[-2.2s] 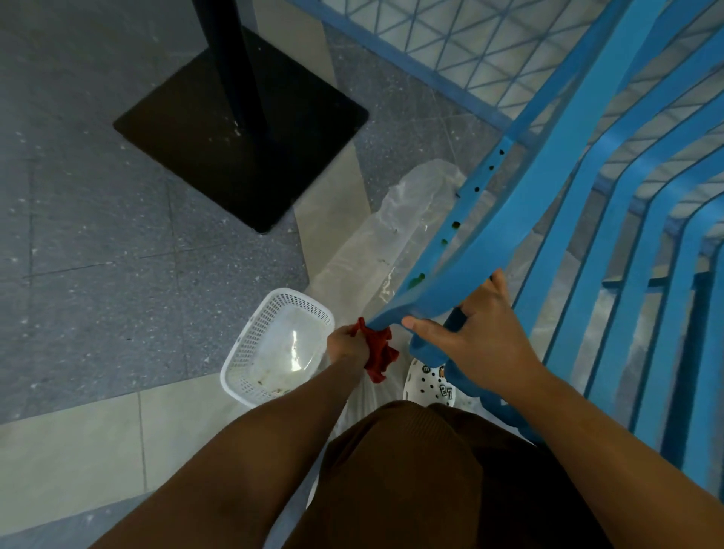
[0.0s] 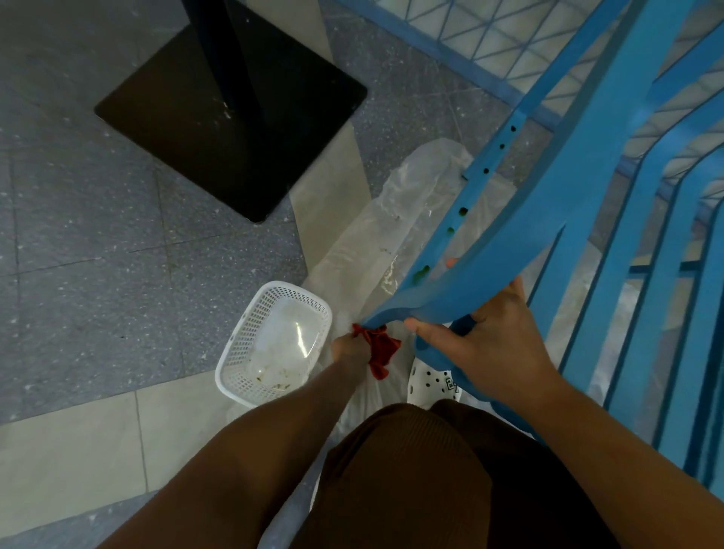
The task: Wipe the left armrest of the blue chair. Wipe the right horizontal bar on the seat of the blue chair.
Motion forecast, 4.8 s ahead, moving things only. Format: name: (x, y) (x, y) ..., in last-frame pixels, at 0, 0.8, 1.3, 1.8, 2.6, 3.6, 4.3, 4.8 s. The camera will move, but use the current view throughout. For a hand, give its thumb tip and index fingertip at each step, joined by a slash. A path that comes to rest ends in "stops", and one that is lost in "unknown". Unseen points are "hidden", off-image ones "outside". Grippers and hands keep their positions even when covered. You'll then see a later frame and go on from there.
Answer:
red cloth: (379, 349) (388, 346) (396, 343) (427, 366) outside outside outside outside
right hand: (413, 316)/(419, 267) (411, 318)/(416, 296) (439, 322)/(440, 295) (499, 308)/(509, 251) outside outside (716, 478)/outside outside

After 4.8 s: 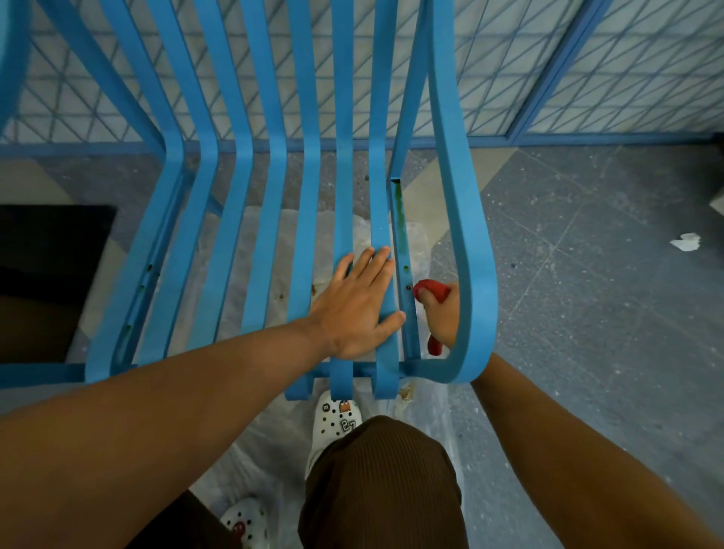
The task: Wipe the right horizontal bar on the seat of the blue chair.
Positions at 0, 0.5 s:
red cloth: (431, 300) (424, 333)
left hand: (404, 310)/(391, 255) (400, 285)/(390, 235)
right hand: (419, 288)/(424, 289) (414, 339)/(417, 342)

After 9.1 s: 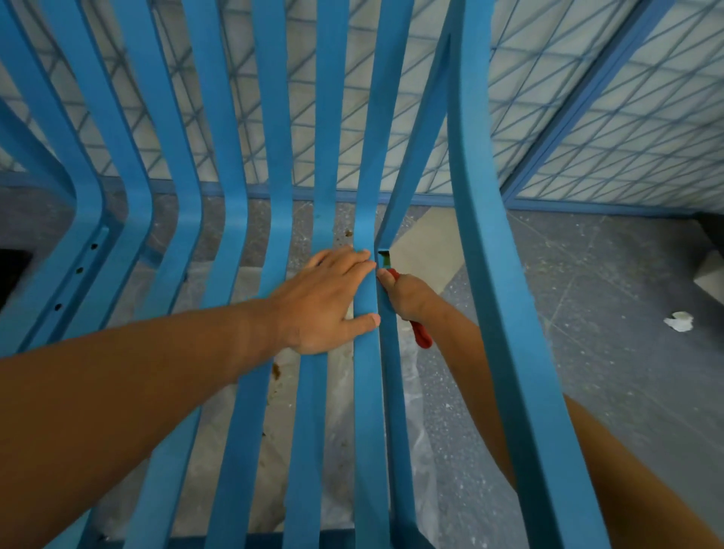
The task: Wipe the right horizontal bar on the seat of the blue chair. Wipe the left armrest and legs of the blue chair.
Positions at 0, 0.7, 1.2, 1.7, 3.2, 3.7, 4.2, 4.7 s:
red cloth: (414, 320) (416, 315) (420, 324) (400, 294) (409, 288) (457, 228) (710, 357) hidden
left hand: (378, 314)/(372, 258) (359, 309)/(366, 247) (359, 310)/(367, 247) (361, 310)/(368, 247) (360, 310)/(367, 248) (357, 303)/(352, 251) (294, 507)/(308, 390) unknown
right hand: (381, 281)/(390, 302) (387, 278)/(395, 268) (379, 273)/(388, 296) (386, 269)/(393, 272) (376, 247)/(387, 270) (459, 231)/(461, 242) (630, 326)/(611, 246) unknown

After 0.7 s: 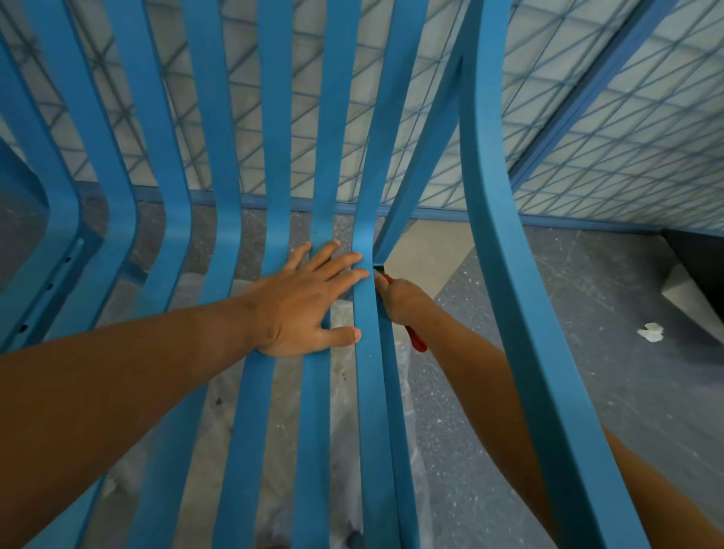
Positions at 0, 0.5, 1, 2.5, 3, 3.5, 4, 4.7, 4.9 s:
red cloth: (412, 331) (417, 341) (396, 309) (405, 303) (457, 245) outside hidden hidden hidden
left hand: (361, 330)/(367, 264) (362, 331)/(367, 264) (364, 331)/(369, 264) (362, 330)/(367, 265) (360, 323)/(352, 268) outside/(339, 441) unknown
right hand: (383, 293)/(390, 282) (376, 288)/(383, 311) (382, 284)/(388, 287) (371, 261)/(381, 284) (460, 249)/(461, 259) outside/(722, 306) unknown

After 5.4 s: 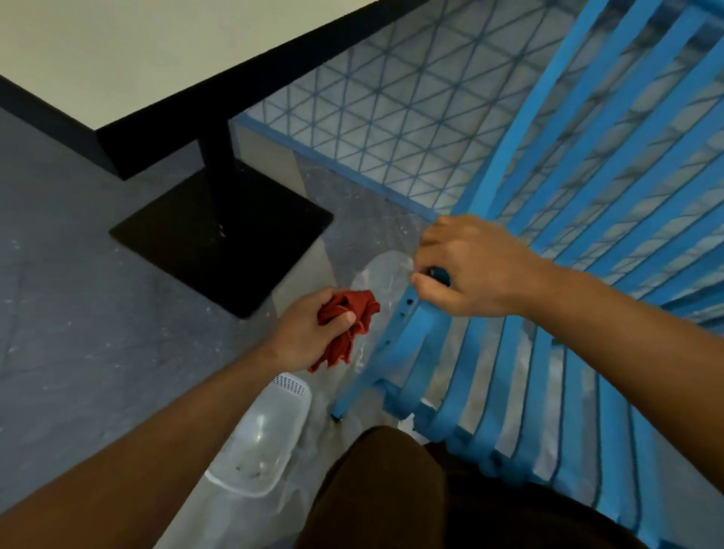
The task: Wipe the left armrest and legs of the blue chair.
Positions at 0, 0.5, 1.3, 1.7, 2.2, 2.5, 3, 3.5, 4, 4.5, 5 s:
red cloth: (346, 320) (356, 358) (365, 351) (364, 353) (364, 349) (359, 357) (396, 318) (391, 318) (399, 338) (386, 377) (404, 329)
left hand: (351, 314)/(353, 296) (374, 359)/(366, 343) (390, 354)/(378, 350) (384, 363)/(372, 349) (391, 353)/(375, 345) (382, 363)/(369, 350) (407, 313)/(392, 320) (404, 323)/(387, 311) (416, 342)/(396, 326) (402, 383)/(391, 366) (424, 331)/(405, 318)
right hand: (412, 274)/(436, 286) (414, 282)/(439, 283) (418, 282)/(438, 282) (415, 281)/(435, 282) (414, 280)/(435, 282) (412, 279)/(435, 282) (407, 270)/(416, 276) (451, 210)/(475, 191) (467, 236)/(478, 212) (470, 223)/(479, 219) (471, 222)/(479, 217)

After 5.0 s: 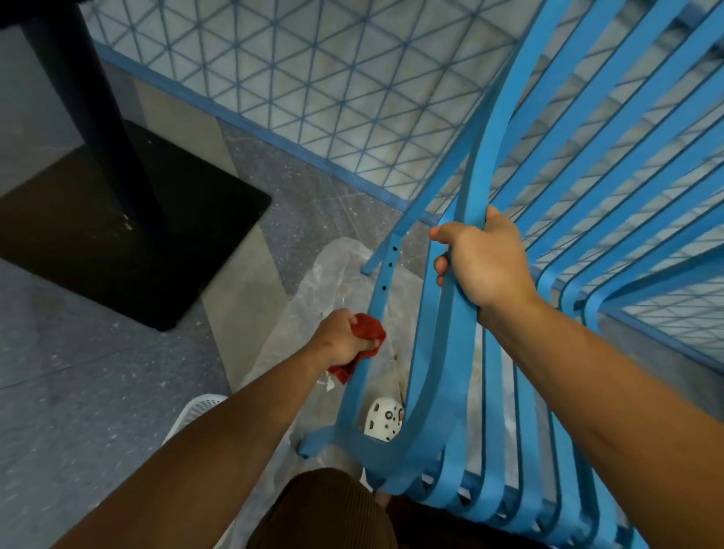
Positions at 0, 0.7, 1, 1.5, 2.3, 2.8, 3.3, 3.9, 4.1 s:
red cloth: (361, 341) (364, 338) (359, 342) (362, 339) (371, 312) (366, 332) (379, 290) (368, 335) (379, 319)
left hand: (383, 342)/(361, 326) (380, 339)/(359, 328) (376, 340)/(355, 333) (378, 336)/(357, 327) (387, 310)/(365, 301) (382, 331)/(367, 322) (391, 285)/(381, 282) (379, 340)/(369, 328) (375, 333)/(385, 314)

